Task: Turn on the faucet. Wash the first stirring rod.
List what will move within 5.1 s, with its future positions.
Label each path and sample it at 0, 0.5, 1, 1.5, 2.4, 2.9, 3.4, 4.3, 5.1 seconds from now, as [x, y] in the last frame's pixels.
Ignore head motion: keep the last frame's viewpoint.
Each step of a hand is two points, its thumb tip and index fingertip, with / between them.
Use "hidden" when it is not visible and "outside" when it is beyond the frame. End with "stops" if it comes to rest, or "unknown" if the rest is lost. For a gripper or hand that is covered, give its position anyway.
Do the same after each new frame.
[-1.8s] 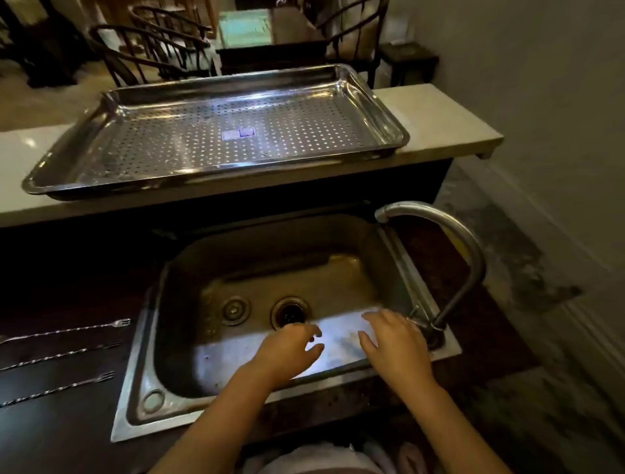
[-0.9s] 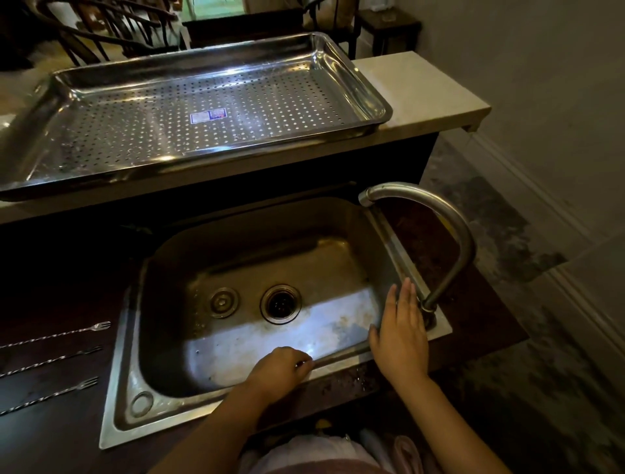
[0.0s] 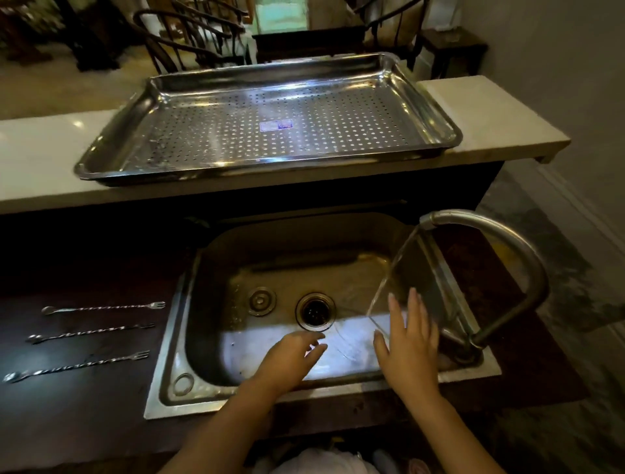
twisted steel stirring rod with spoon and fork ends: [78, 366] [78, 366] [91, 367] [95, 366] [207, 294] [308, 267] [326, 263] [397, 261] [475, 276]
left hand: [324, 341]/[325, 330] [137, 365]/[138, 349] [79, 361]/[95, 352] [81, 356]/[90, 358] [164, 298]/[166, 294] [280, 261]/[284, 258] [296, 257]/[302, 257] [367, 257]/[373, 256] [408, 267]/[408, 265]
right hand: [375, 332]/[391, 294] [191, 344]/[188, 314] [114, 356]/[119, 348] [120, 355]/[121, 356] [235, 306]/[227, 305] [368, 271]/[367, 266] [389, 262]/[387, 262] [397, 255]/[388, 260] [442, 268]/[440, 267]

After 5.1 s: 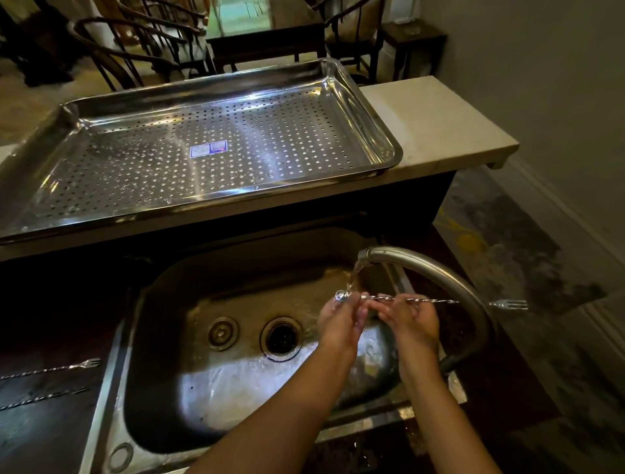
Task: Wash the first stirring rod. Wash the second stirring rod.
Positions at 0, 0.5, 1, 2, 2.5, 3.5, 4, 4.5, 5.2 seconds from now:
twisted steel stirring rod with spoon and fork ends: [430, 300] [436, 299] [423, 300] [314, 282] [276, 288] [39, 425] [36, 443] [46, 442] [41, 444]
left hand: [360, 295]/[360, 294] [351, 290]/[356, 292] [336, 280]/[347, 286] [250, 277]/[270, 276] [209, 286]/[229, 284] outside outside outside outside/[16, 417]
right hand: [394, 296]/[392, 294] [400, 294]/[399, 293] [403, 291]/[401, 293] [322, 276]/[317, 278] [337, 280]/[331, 282] [93, 413]/[80, 417] [63, 420]/[58, 426] [73, 433]/[65, 433] [50, 390]/[55, 389]

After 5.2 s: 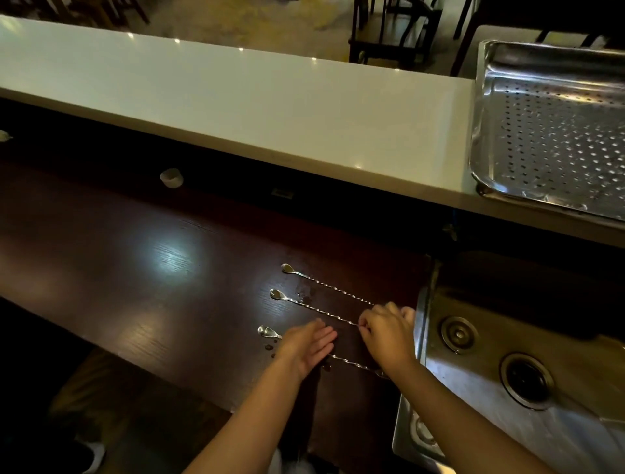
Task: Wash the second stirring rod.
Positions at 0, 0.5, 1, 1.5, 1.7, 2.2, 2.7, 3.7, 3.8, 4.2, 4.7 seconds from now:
twisted steel stirring rod with spoon and fork ends: [330, 315] [344, 322] [473, 325] outside outside outside outside outside outside outside outside
left hand: [323, 321]/[329, 325] [335, 318]/[339, 322] [440, 304]/[449, 306] outside outside outside outside outside outside outside outside
right hand: [363, 320]/[360, 319] [376, 328]/[375, 338] [527, 360]/[533, 364] outside outside outside outside outside outside outside outside

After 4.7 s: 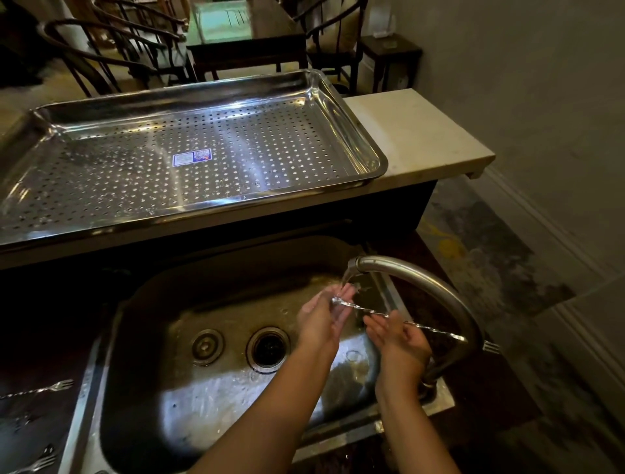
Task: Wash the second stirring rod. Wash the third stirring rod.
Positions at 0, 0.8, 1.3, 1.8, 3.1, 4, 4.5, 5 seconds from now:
twisted steel stirring rod with spoon and fork ends: [412, 324] [306, 294] [279, 296] [223, 320] outside outside stops
twisted steel stirring rod with spoon and fork ends: [23, 392] [23, 392] [23, 392] [23, 392] [23, 392] [20, 394] [22, 397] [39, 386]
left hand: [333, 288]/[342, 286] [256, 283]/[271, 278] [222, 290]/[240, 284] [165, 311]/[175, 306] outside outside outside/[18, 402] outside/[1, 388]
right hand: [393, 309]/[380, 312] [329, 286]/[321, 292] [355, 286]/[334, 289] [287, 319]/[275, 319] [51, 411]/[48, 417] [42, 395]/[44, 379] [35, 388]/[37, 394] [64, 383]/[50, 390]

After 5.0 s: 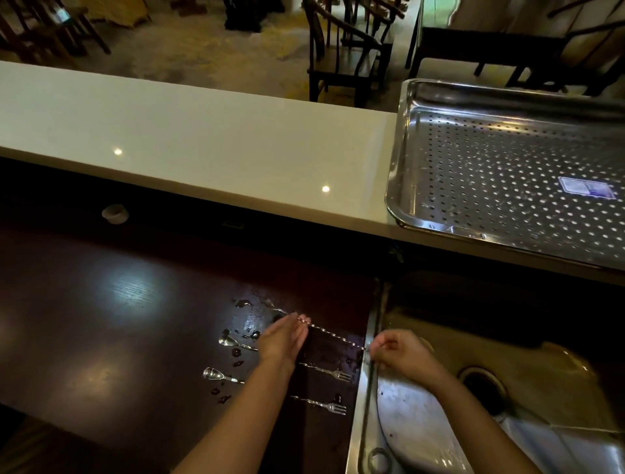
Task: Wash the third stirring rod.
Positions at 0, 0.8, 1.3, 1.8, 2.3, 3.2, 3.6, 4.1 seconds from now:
twisted steel stirring rod with spoon and fork ends: [324, 330] [597, 402] outside outside outside outside outside outside
left hand: [297, 319]/[300, 317] [529, 370]/[538, 373] [566, 390]/[579, 394] [591, 409]/[603, 411] outside outside outside outside
right hand: [372, 351]/[370, 355] outside outside outside outside outside outside outside

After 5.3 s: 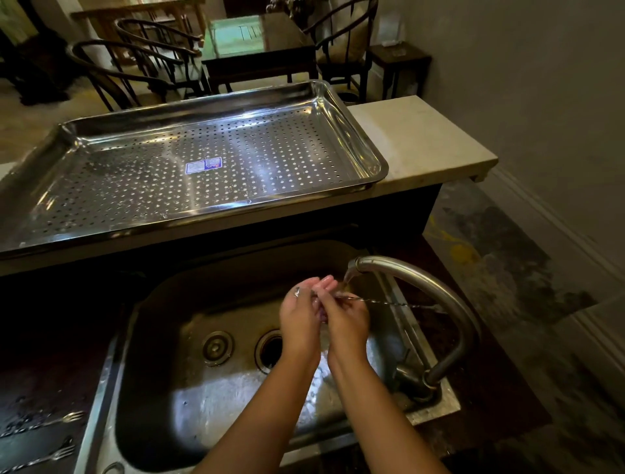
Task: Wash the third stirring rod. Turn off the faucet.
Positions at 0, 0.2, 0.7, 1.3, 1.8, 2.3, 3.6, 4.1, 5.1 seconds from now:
twisted steel stirring rod with spoon and fork ends: [371, 301] [355, 299] [287, 292] [298, 306] [270, 308] [213, 319] [19, 397] stops
left hand: [310, 283]/[321, 278] [277, 285]/[290, 280] [207, 292]/[225, 286] [220, 300]/[237, 294] [192, 297]/[210, 292] [151, 320]/[156, 311] outside outside [268, 396]/[268, 373]
right hand: [317, 291]/[324, 292] [318, 289]/[310, 295] [333, 287]/[329, 288] [355, 291]/[353, 291] [337, 289]/[335, 304] [273, 314]/[268, 319] [93, 366]/[85, 373] [87, 375]/[87, 372] [355, 368]/[351, 351]

